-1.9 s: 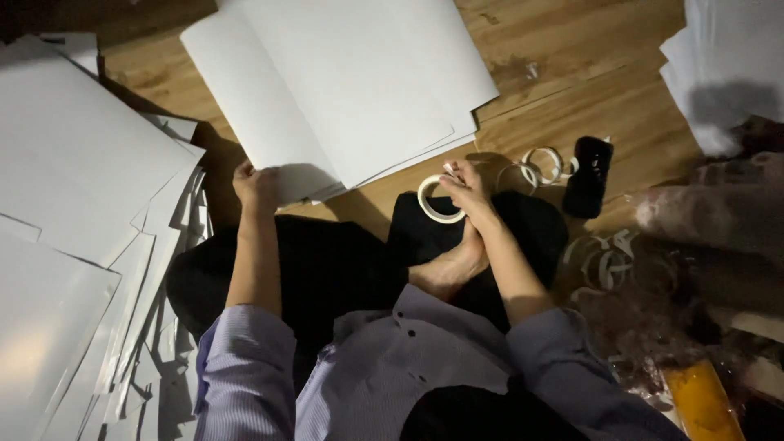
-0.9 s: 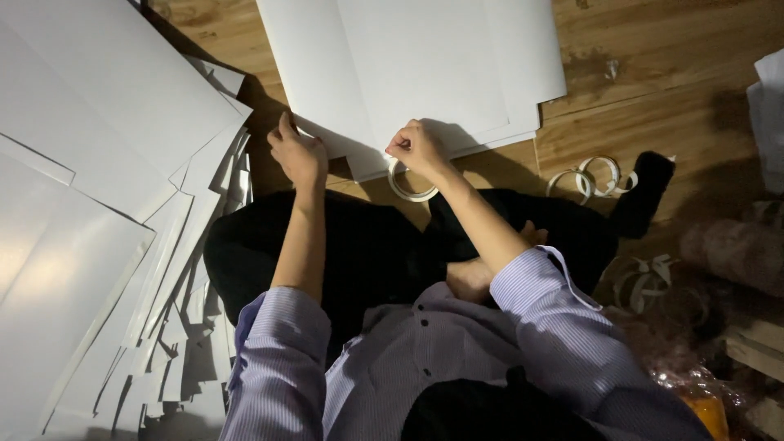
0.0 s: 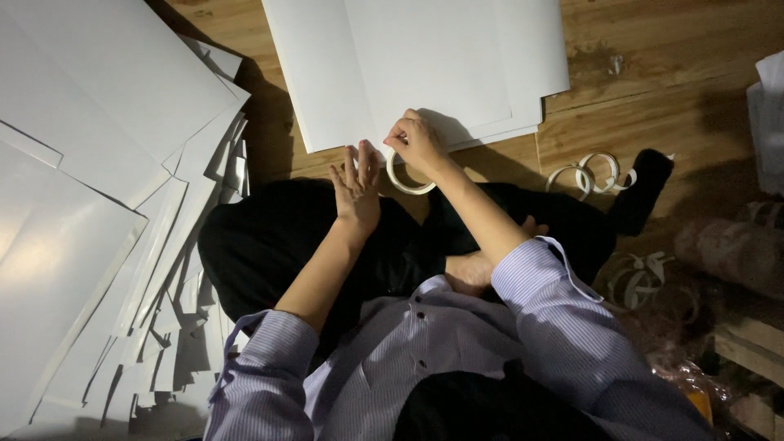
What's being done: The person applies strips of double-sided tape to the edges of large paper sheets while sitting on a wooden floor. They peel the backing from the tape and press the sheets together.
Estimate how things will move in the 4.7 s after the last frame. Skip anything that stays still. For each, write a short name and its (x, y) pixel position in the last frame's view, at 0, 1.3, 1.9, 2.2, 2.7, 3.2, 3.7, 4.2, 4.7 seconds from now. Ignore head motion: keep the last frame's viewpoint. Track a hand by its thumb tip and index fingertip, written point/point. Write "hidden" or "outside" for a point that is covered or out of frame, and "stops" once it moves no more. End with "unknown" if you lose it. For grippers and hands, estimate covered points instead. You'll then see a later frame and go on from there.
white double-sided tape roll: (413, 170) (412, 168) (430, 163) (500, 140) (546, 132) (542, 135) stops
right hand: (387, 142)/(393, 141) (384, 142)/(392, 142) (401, 146)/(408, 126) (469, 130)/(473, 130) (516, 115)/(519, 115) stops

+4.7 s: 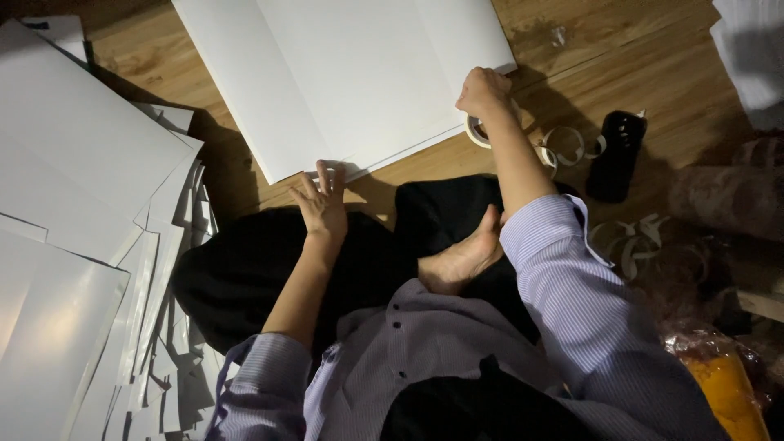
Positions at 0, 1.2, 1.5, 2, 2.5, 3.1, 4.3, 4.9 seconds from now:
white double-sided tape roll: (488, 125) (483, 139) (492, 128) (522, 124) (466, 198) (471, 191) (631, 398) (473, 210)
large creased white paper sheet: (345, 70) (345, 70) (345, 70) (345, 70) (345, 70) (349, 54) hidden (50, 281)
left hand: (335, 211)/(340, 167) (449, 147)/(453, 117) (449, 148)/(454, 117) (457, 162)/(450, 116) (282, 155)/(227, 161) (257, 123)/(243, 105) unknown
right hand: (463, 104)/(463, 104) (457, 119)/(455, 116) (455, 114)/(456, 114) (493, 94)/(492, 82) (456, 140)/(458, 134) (472, 146)/(482, 140) (745, 362)/(650, 403) (480, 159)/(441, 167)

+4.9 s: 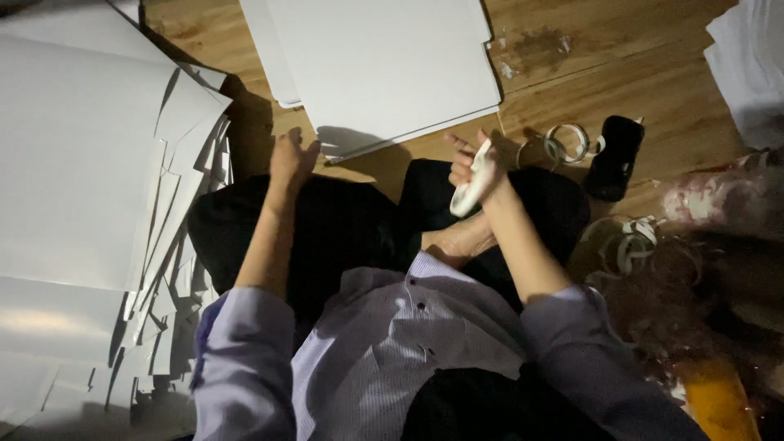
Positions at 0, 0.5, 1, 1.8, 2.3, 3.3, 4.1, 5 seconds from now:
white double-sided tape roll: (472, 179) (470, 149) (461, 154) (526, 119) (469, 144) (357, 171) (353, 171) (353, 176)
left hand: (320, 144)/(301, 130) (322, 150)/(306, 140) (338, 164)/(337, 156) (241, 103)/(233, 104) (325, 169)/(322, 163) (348, 197)/(338, 185) (346, 193)/(337, 187) (326, 186)/(320, 171)
right hand: (481, 130)/(445, 136) (488, 122)/(482, 132) (491, 122)/(474, 132) (595, 46)/(594, 36) (484, 77)/(467, 102) (333, 149)/(334, 145) (327, 151)/(331, 148) (330, 152)/(332, 151)

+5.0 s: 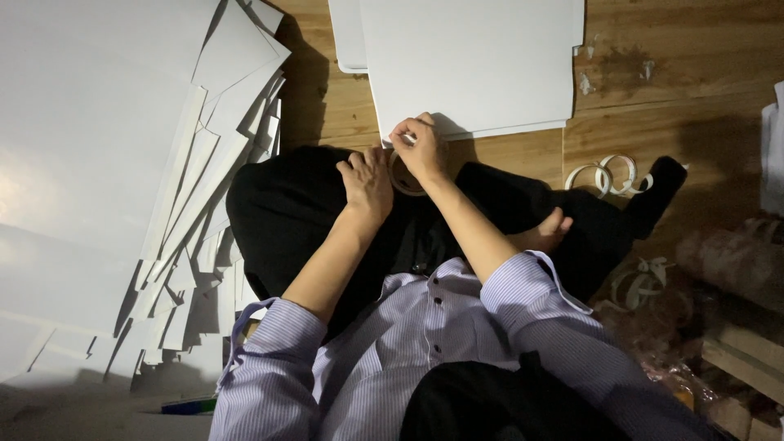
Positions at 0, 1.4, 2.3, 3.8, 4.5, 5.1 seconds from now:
white double-sided tape roll: (414, 172) (491, 157) (484, 157) (480, 157) (482, 158) (495, 160)
left hand: (382, 176)/(376, 156) (377, 174)/(384, 137) (370, 176)/(383, 134) (376, 174)/(386, 137) (417, 189)/(392, 149) (458, 166)/(454, 125)
right hand: (393, 139)/(397, 139) (463, 132)/(468, 132) (464, 126)/(464, 125) (463, 126)/(462, 125) (465, 125)/(466, 126) (468, 130)/(473, 127)

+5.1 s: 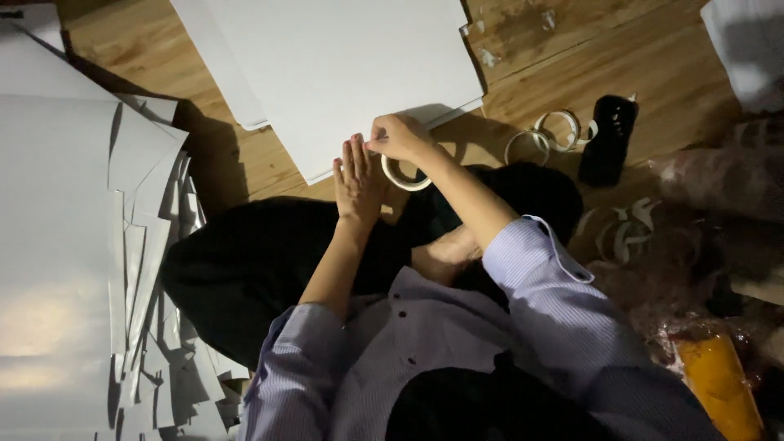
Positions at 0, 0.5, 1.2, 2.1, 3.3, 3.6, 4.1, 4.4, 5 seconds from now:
white double-sided tape roll: (408, 165) (487, 109) (514, 102) (510, 111) (508, 115) (507, 117) (537, 84) (561, 144) (528, 202)
left hand: (386, 180)/(365, 145) (384, 177)/(368, 142) (388, 187)/(368, 141) (388, 187)/(368, 141) (466, 175)/(466, 117) (472, 134)/(481, 98) (473, 121)/(483, 94) (486, 239)/(510, 217) outside
right hand: (370, 147)/(375, 143) (452, 105)/(455, 106) (485, 89)/(486, 91) (486, 90)/(492, 95) (490, 84)/(486, 95) (484, 94)/(482, 92) (495, 79)/(494, 68) (557, 74)/(596, 48) (526, 147)/(545, 121)

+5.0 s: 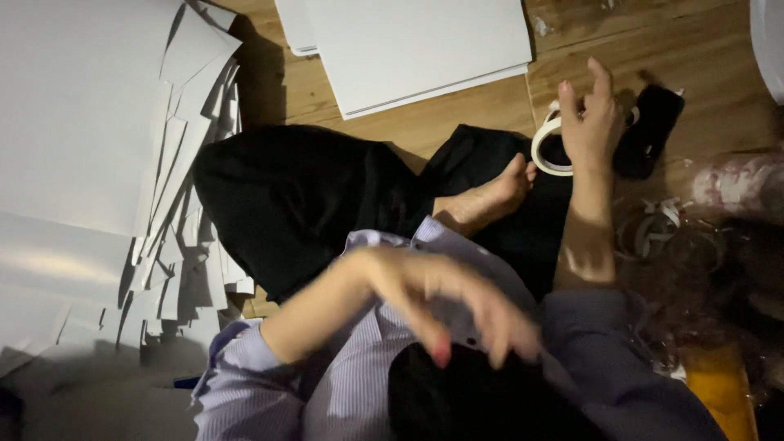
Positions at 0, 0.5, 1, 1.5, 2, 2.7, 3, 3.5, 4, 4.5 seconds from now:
white double-sided tape roll: (559, 147) (556, 151) (543, 148) (544, 148) (546, 142) (423, 114) (402, 102) stops
large creased white paper sheet: (416, 43) (416, 43) (418, 14) outside (401, 5) (392, 21) (394, 14) stops
left hand: (448, 344)/(492, 335) (365, 112)/(370, 76) (358, 84)/(363, 89) (355, 56)/(356, 71) (325, 51)/(302, 54) (284, 64)/(253, 46) (358, 116)/(362, 94) (361, 136)/(365, 104) (366, 137)/(366, 103) (368, 139)/(366, 102)
right hand: (567, 86)/(591, 62) (552, 100)/(555, 112) (528, 106)/(535, 113) (527, 107)/(534, 113) (544, 89)/(542, 99) (402, 95)/(404, 101) (378, 86)/(381, 81) (381, 81)/(383, 76) stops

